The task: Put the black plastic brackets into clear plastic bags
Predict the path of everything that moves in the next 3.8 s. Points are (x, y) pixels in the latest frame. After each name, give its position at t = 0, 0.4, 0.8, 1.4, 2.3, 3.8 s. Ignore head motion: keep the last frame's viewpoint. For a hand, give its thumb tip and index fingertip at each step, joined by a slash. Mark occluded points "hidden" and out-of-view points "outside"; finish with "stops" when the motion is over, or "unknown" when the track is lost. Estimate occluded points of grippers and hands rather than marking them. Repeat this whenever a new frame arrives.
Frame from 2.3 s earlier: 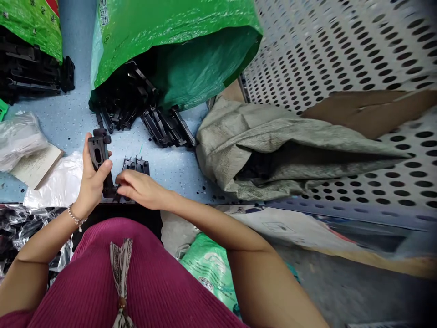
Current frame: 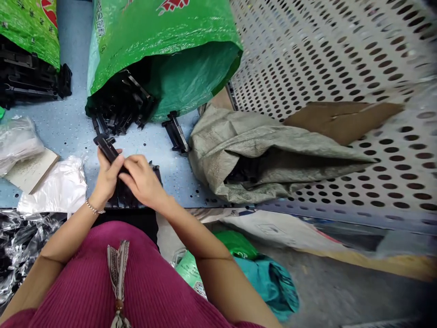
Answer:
black plastic bracket: (111, 157) (112, 168) (86, 172) (103, 180) (78, 179) hidden
left hand: (118, 158)/(111, 144) (116, 162)/(113, 153) (92, 163)/(94, 164) unknown
right hand: (129, 166)/(124, 155) (122, 155)/(124, 168) (132, 185)/(133, 178) (108, 206)/(108, 187) (78, 193)/(79, 191) (110, 169)/(104, 168)

